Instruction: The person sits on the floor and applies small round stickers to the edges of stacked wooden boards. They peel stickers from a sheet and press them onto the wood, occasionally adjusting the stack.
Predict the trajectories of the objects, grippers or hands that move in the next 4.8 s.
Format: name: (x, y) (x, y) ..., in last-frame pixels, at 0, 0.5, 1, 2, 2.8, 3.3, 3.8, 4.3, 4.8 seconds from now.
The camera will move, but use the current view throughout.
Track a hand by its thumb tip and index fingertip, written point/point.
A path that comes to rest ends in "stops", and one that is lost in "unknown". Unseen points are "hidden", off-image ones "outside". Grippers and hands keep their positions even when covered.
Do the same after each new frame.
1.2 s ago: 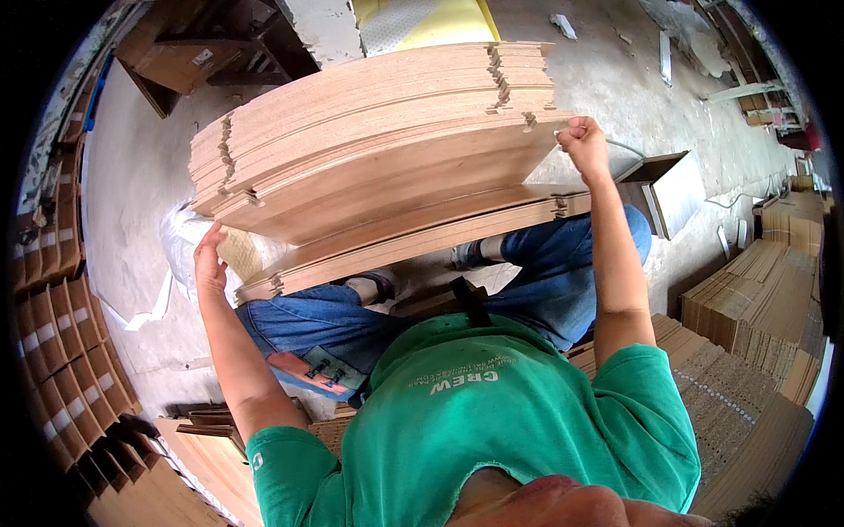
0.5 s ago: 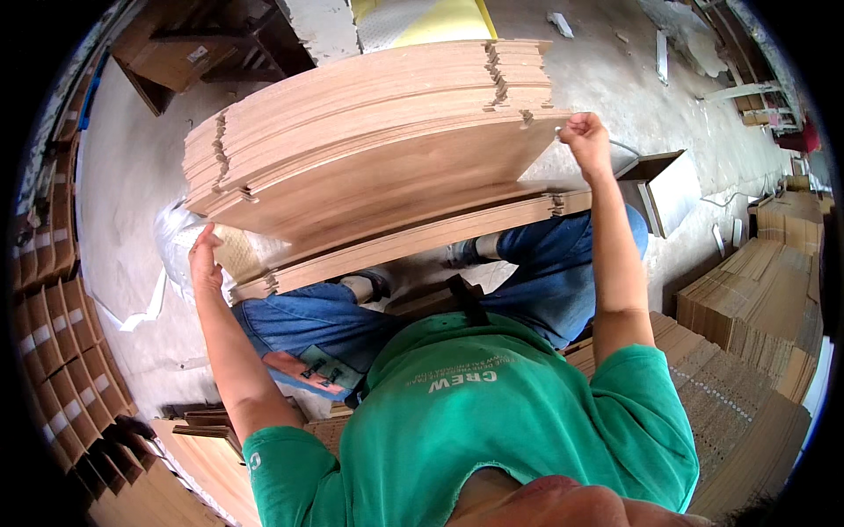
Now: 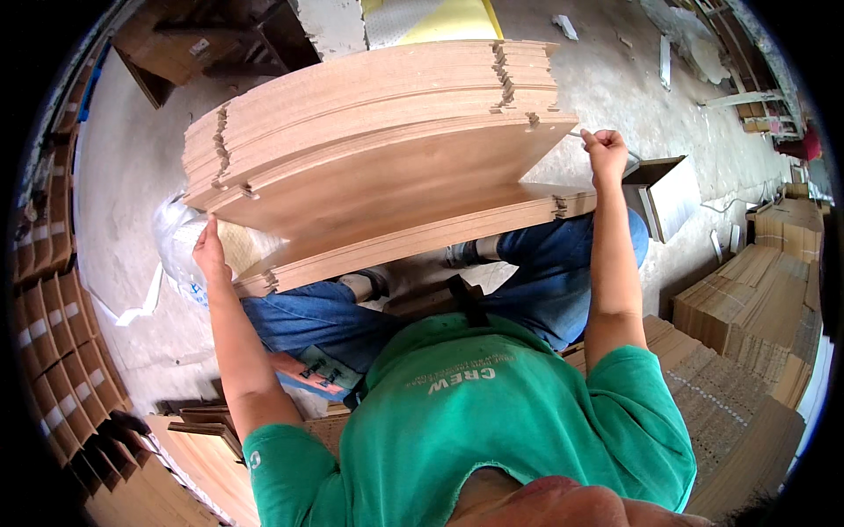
white and yellow sticker sheet: (237, 245) (231, 249) (232, 243) (346, 192) (359, 198) (357, 194) (330, 211) (228, 240) (228, 243)
left hand: (213, 215)/(216, 220) (210, 231)/(207, 216) (208, 212)/(207, 218) (355, 217)/(346, 186) (359, 219)/(357, 189) (359, 215)/(354, 185) (291, 210)/(284, 178) (200, 200)/(207, 210) (212, 217)/(213, 215)
right hand: (582, 133)/(592, 134) (574, 125)/(584, 115) (552, 124)/(565, 121) (425, 179)/(411, 166) (423, 200)/(417, 189) (422, 188)/(410, 171) (471, 159)/(464, 154) (554, 129)/(558, 129) (571, 124)/(570, 122)

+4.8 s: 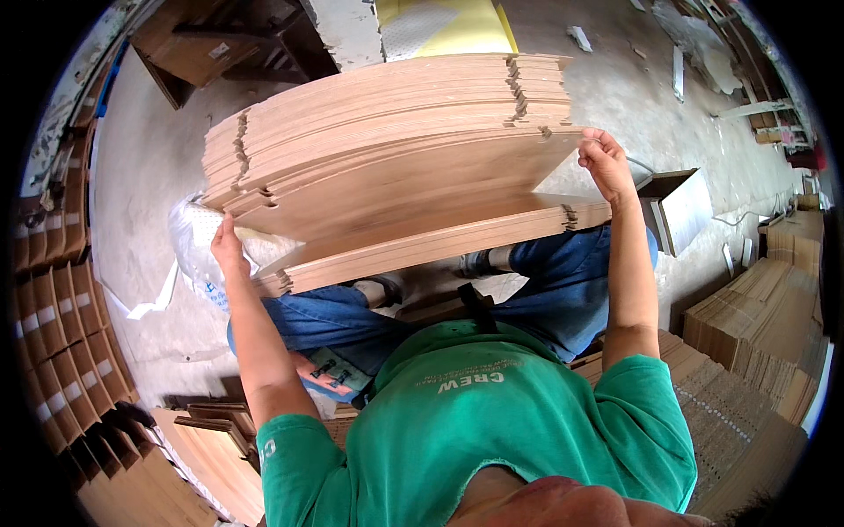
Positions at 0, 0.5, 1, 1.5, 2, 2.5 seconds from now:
white and yellow sticker sheet: (245, 242) (243, 235) (242, 240) (242, 243) (243, 193) (410, 206)
left hand: (231, 217)/(232, 215) (231, 203)/(234, 218) (232, 217)/(231, 220) (235, 240)/(231, 216) (272, 225)/(249, 202) (417, 233)/(405, 191)
right hand: (585, 138)/(584, 136) (574, 137)/(582, 131) (565, 148)/(563, 134) (565, 169)/(561, 140) (529, 181)/(530, 170) (445, 223)/(430, 183)

